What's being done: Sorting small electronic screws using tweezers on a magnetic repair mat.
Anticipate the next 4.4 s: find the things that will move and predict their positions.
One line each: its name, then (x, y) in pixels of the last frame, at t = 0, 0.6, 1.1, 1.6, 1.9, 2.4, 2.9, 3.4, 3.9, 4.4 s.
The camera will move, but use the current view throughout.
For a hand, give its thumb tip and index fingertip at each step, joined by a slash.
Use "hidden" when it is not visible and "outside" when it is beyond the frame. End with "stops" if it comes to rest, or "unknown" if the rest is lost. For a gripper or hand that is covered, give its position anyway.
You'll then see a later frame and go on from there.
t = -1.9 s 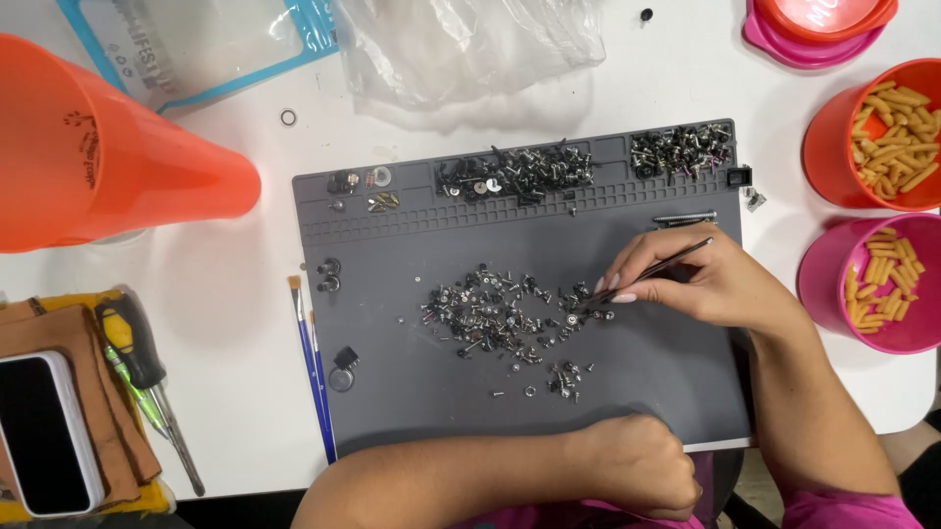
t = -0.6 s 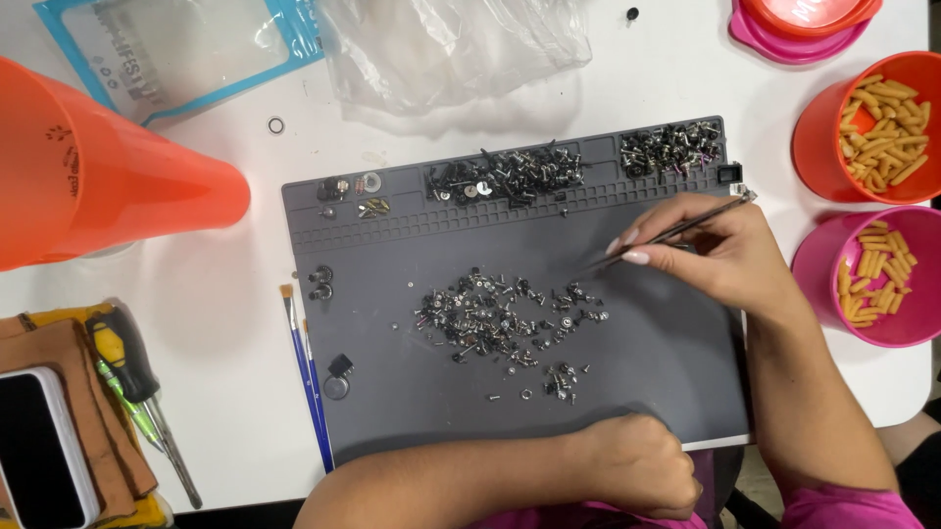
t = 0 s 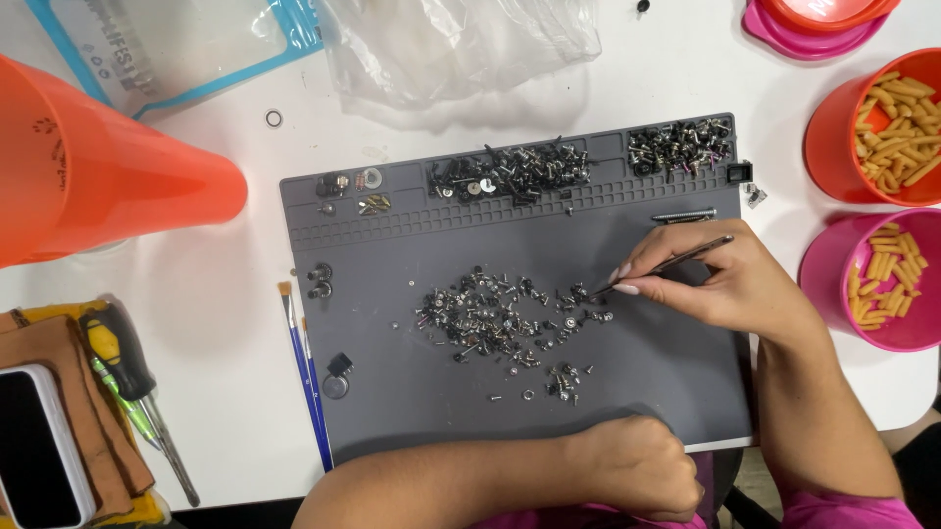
dark metal tweezers: (662, 266) (664, 181) (657, 251) (654, 268) (651, 263) (639, 189) (619, 198) (627, 261) (622, 189) (586, 180)
left hand: (677, 486)/(656, 493) (678, 484)/(657, 489) (678, 488)/(657, 489) (674, 485)/(655, 490) (677, 486)/(660, 490) (690, 482)/(668, 480) (700, 486)/(676, 477) (704, 506)/(672, 486) (702, 487)/(677, 473) (690, 484)/(672, 475)
right hand: (624, 290)/(625, 287) (621, 171)/(632, 173) (618, 270)/(622, 261) (628, 284)/(620, 290) (623, 284)/(620, 281) (590, 205)/(600, 199) (577, 218)/(583, 207) (602, 288)/(595, 281) (580, 210)/(590, 206) (547, 201)/(557, 186)

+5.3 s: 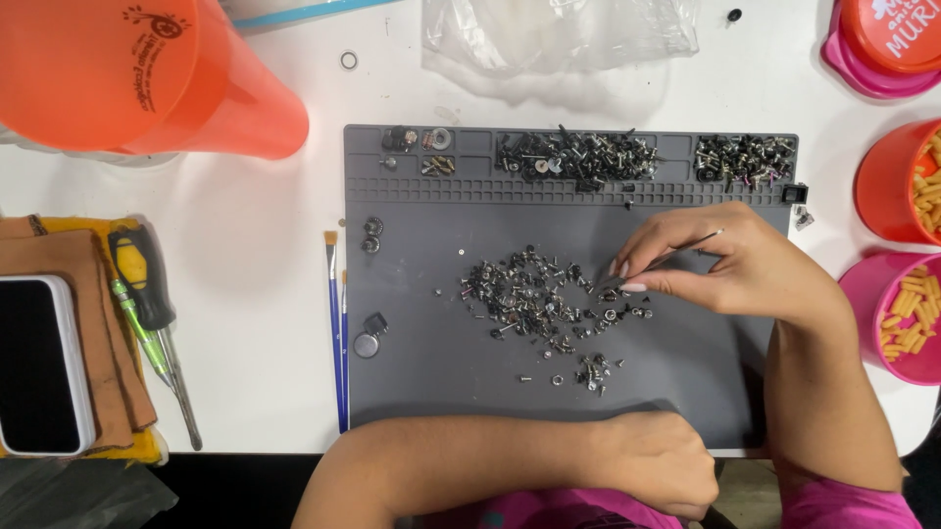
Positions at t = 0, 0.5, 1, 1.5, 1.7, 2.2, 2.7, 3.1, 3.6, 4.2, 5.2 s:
dark metal tweezers: (662, 259) (659, 266) (667, 147) (716, 242) (697, 253) (672, 261) (666, 277) (682, 151) (700, 258) (646, 278) (691, 224)
right hand: (630, 291)/(629, 284) (631, 286)/(627, 291) (615, 153)/(633, 148) (681, 278)/(677, 271) (668, 290)/(660, 272) (645, 292)/(647, 277) (637, 292)/(640, 291) (628, 146)/(650, 144) (656, 292)/(650, 280) (619, 303)/(617, 298) (642, 251)/(648, 243)

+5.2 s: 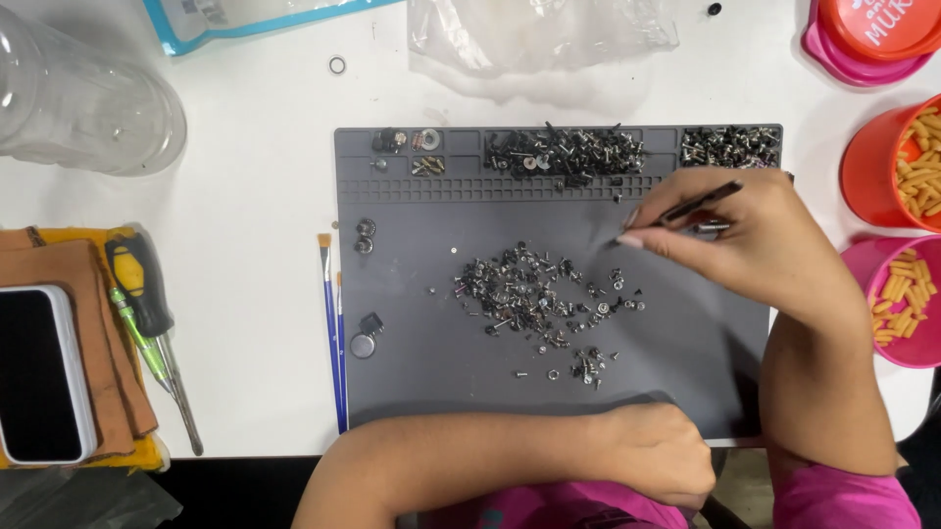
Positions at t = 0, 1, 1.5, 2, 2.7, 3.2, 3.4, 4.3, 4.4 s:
dark metal tweezers: (673, 215) (645, 252) (645, 255) (670, 284) (695, 309) (687, 321) (683, 319) (699, 264) (689, 288)
left hand: (696, 483)/(671, 476) (696, 487)/(674, 476) (695, 482)/(672, 475) (695, 483)/(671, 473) (704, 487)/(686, 478) (707, 486)/(690, 476) (707, 483)/(690, 475) stops
right hand: (627, 242)/(633, 235) (614, 281)/(616, 276) (618, 281)/(623, 273) (648, 304)/(645, 295) (646, 310)/(654, 302) (631, 316)/(643, 310) (631, 320)/(636, 312) (642, 271)/(653, 257) (637, 299)/(646, 281)

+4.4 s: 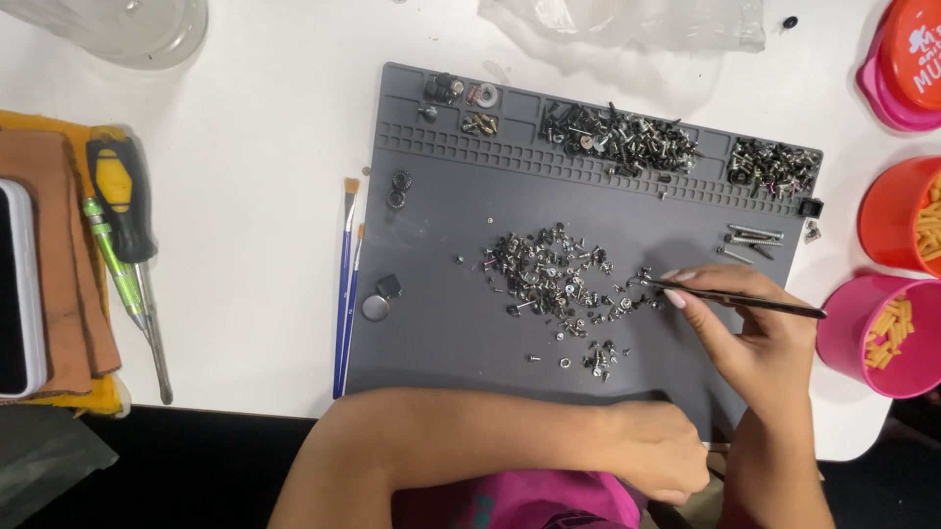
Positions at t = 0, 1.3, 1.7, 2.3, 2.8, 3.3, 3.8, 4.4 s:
dark metal tweezers: (732, 297) (751, 174) (797, 305) (744, 304) (786, 157) (814, 159) (772, 276) (741, 269)
left hand: (684, 479)/(669, 470) (682, 486)/(664, 473) (684, 480)/(663, 475) (696, 481)/(672, 469) (690, 465)/(669, 464) (675, 471)/(658, 467) (679, 474)/(666, 479) (698, 486)/(693, 501)
right hand: (673, 300)/(689, 284) (696, 160)/(704, 157) (734, 292)/(755, 287) (691, 292)/(694, 291) (723, 143)/(734, 148) (742, 151)/(763, 149) (708, 285)/(723, 272) (713, 268)/(729, 270)

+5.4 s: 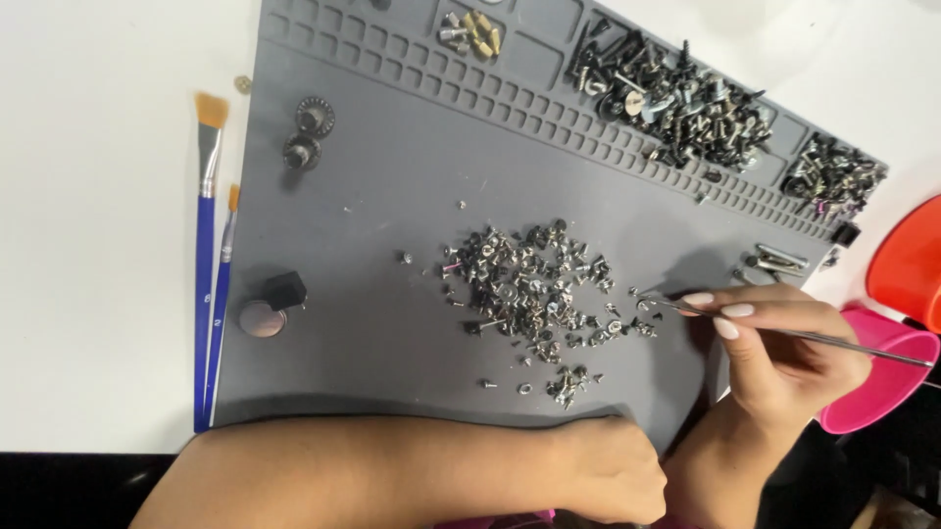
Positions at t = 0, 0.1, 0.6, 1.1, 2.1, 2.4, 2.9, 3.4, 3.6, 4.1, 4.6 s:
dark metal tweezers: (788, 331) (790, 336) (788, 371) (789, 368) (785, 355) outside (915, 344) (685, 486) (685, 472) (657, 462) outside
left hand: (617, 489)/(607, 502) (616, 488)/(605, 501) (625, 485)/(612, 494) (637, 493)/(617, 506) (637, 490)/(625, 490) (632, 481)/(619, 470) (622, 482)/(605, 474) (617, 501)/(597, 507) (615, 501)/(602, 505) (614, 479)/(602, 480) (586, 456)/(575, 474)
right hand: (719, 314)/(733, 313) (720, 317)/(734, 317) (726, 341)/(750, 336) (715, 340)/(729, 337) (720, 326)/(742, 326) (840, 205)/(864, 213) (823, 299)/(864, 293) (617, 460)/(643, 453) (618, 438)/(643, 436) (599, 427)/(601, 427) outside

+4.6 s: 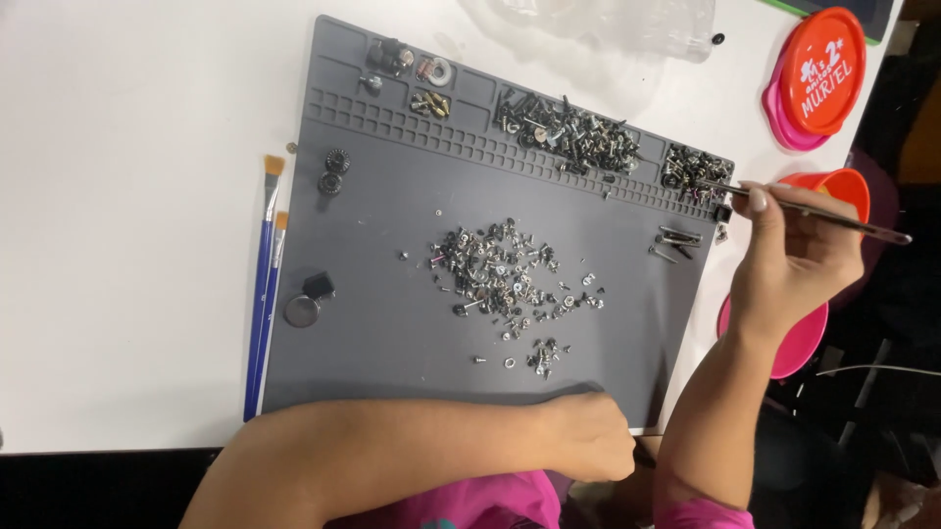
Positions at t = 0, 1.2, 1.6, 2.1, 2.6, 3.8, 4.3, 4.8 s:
dark metal tweezers: (801, 210) (645, 360) (622, 377) (799, 245) (799, 247) (637, 351) (634, 347) (771, 230)
right hand: (761, 182)/(777, 192) (593, 361)/(603, 350) (585, 377)/(577, 370) (750, 218)/(770, 229) (752, 218)/(771, 222) (589, 350)/(602, 340) (590, 348)/(598, 341) (733, 207)/(742, 214)

